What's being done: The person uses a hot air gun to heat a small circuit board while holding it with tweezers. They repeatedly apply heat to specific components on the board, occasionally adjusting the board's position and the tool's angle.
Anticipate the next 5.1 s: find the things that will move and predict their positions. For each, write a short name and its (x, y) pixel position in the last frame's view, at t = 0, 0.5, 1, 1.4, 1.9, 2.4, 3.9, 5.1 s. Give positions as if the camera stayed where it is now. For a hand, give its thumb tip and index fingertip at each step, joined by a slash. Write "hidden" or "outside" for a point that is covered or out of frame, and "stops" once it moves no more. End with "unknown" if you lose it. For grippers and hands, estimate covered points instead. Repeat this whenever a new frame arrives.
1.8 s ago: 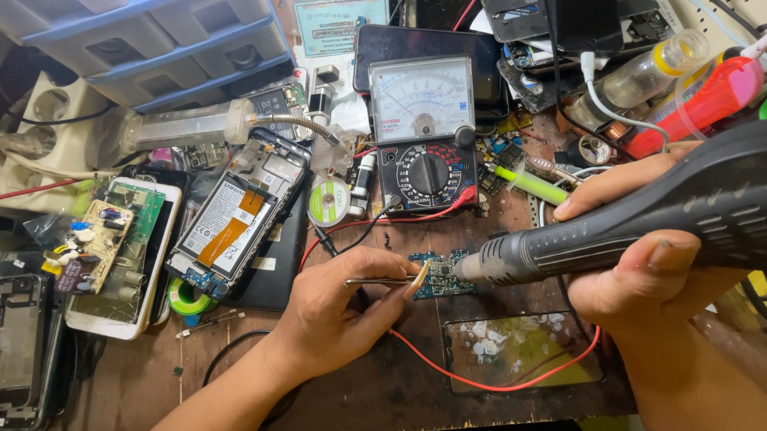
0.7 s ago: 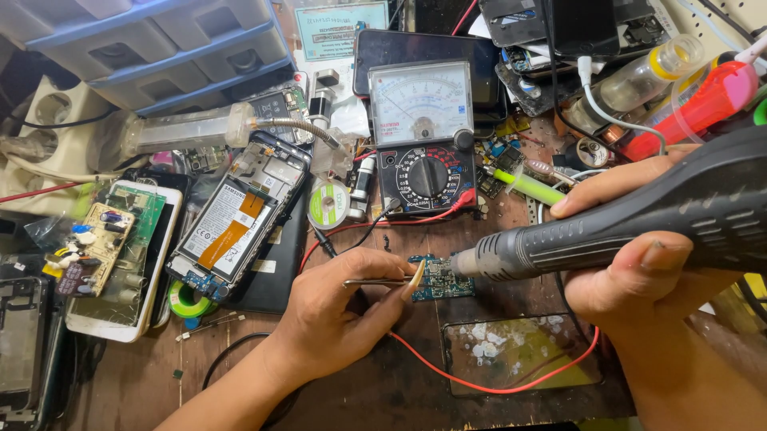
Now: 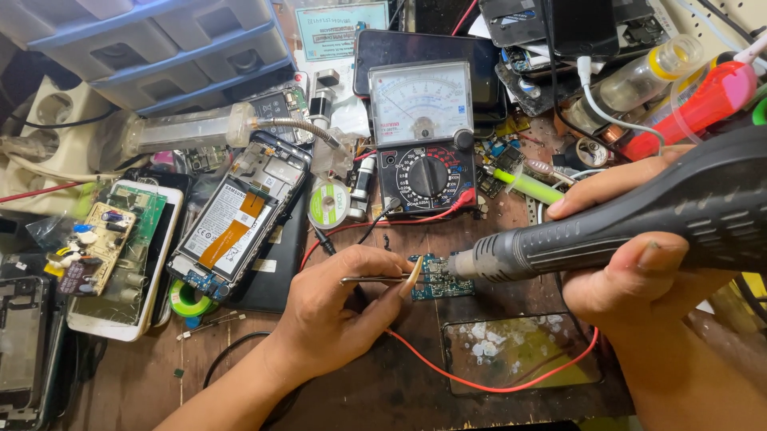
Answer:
black hot air gun: (639, 220) (645, 222) (652, 218) (662, 215) (693, 210) (659, 209) (646, 221) (644, 226)
right hand: (637, 211)/(583, 235) (650, 219)/(603, 227) (645, 225)/(574, 237) (628, 229)/(573, 234) (648, 226)/(582, 234) (663, 232)/(605, 251) (644, 223)/(575, 226) (642, 224)/(566, 224)

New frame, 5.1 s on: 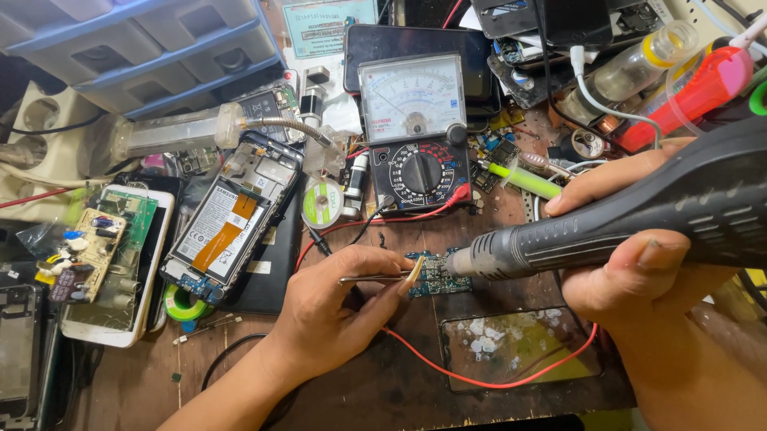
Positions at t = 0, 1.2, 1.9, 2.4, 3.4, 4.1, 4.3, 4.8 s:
right hand: (632, 215)/(558, 217) (646, 218)/(577, 238) (637, 212)/(569, 233) (649, 217)/(577, 246) (634, 217)/(561, 234) (628, 209)/(566, 223) (639, 213)/(572, 236) (631, 220)/(563, 230)

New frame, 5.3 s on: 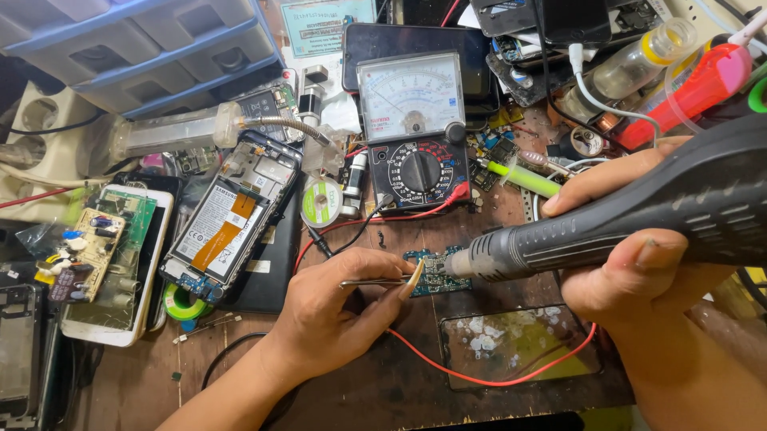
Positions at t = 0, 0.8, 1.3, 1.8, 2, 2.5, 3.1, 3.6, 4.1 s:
black hot air gun: (634, 213) (670, 215) (678, 213) (647, 211) (644, 209) (630, 210) (617, 211) (615, 217) (625, 213)
metal tweezers: (381, 283) (361, 280) (360, 281) (368, 283) stops
left hand: (404, 290)/(404, 276) (393, 285)/(384, 269) (394, 281)/(380, 273) (399, 285)/(387, 278) (399, 287)/(390, 276) (403, 285)/(392, 276) (403, 283)/(395, 270) stops
right hand: (620, 221)/(558, 222) (607, 230)/(558, 224) (639, 226)/(564, 233) (673, 214)/(601, 223) (660, 213)/(598, 237) (649, 229)/(606, 228) (642, 239)/(605, 224) (638, 249)/(603, 239) (655, 225)/(609, 224)

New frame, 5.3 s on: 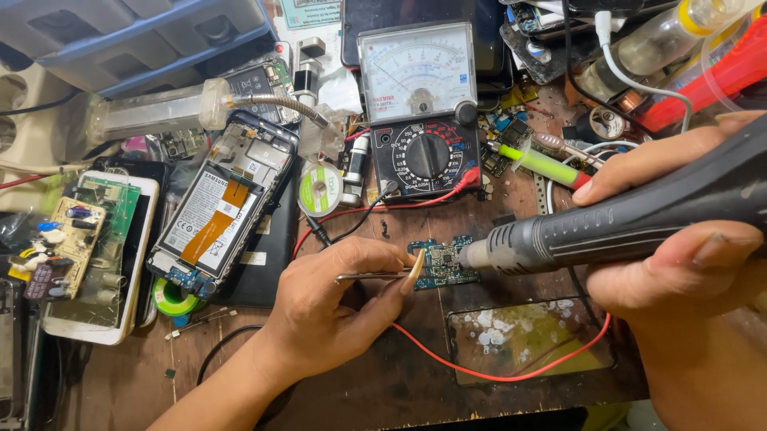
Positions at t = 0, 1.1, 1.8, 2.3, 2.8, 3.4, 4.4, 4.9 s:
black hot air gun: (670, 206) (665, 212) (676, 208) (670, 218) (690, 205) (687, 211) (675, 197) (680, 200)
right hand: (708, 217)/(598, 218) (697, 217)/(597, 232) (704, 210)/(617, 231) (667, 203)/(612, 231) (732, 220)/(639, 225) (726, 241)/(633, 226) (701, 184)/(621, 228) (714, 217)/(636, 217)

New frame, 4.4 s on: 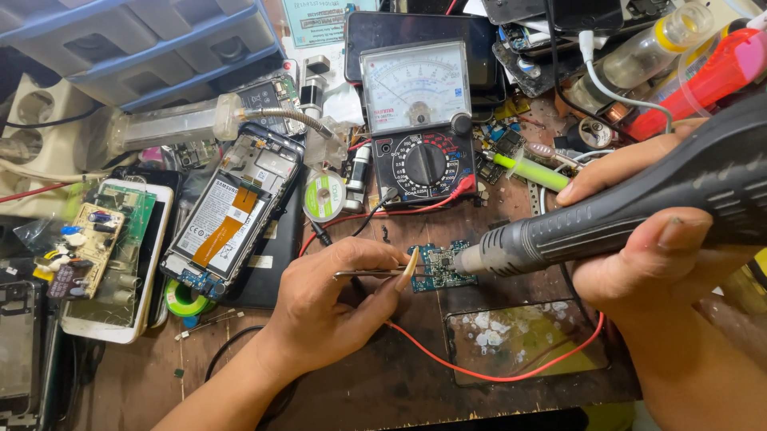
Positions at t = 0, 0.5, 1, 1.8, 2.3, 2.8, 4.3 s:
right hand: (666, 186)/(603, 230) (678, 216)/(616, 219) (681, 229)/(629, 214) (675, 228)/(633, 212) (670, 244)/(631, 213) (681, 217)/(627, 232) (676, 226)/(685, 190)

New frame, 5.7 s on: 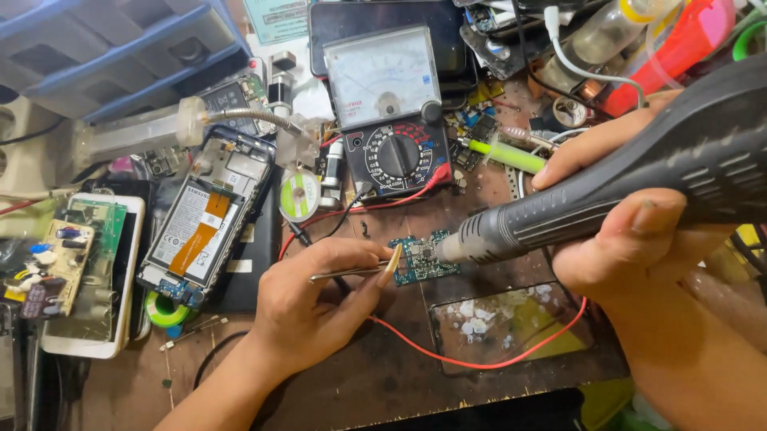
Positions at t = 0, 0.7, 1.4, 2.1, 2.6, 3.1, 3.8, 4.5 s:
black hot air gun: (623, 182) (614, 179) (615, 181) (618, 175) (660, 169) (666, 197) (646, 171) (654, 177)
metal tweezers: (351, 272) (351, 267) (350, 267) (352, 268) (341, 264) (335, 271) (346, 284) (356, 280)
left hand: (384, 273)/(373, 261) (382, 270)/(373, 259) (382, 271)/(372, 259) (382, 272)/(372, 260) (370, 265)/(361, 251) (367, 266)/(356, 254) (386, 279)/(370, 277) (393, 278)/(379, 267)
right hand: (647, 180)/(600, 180) (618, 174)/(558, 207) (623, 193)/(592, 206) (634, 179)/(566, 210) (642, 195)/(586, 185) (672, 223)/(662, 122) (626, 188)/(582, 199) (622, 183)/(654, 101)

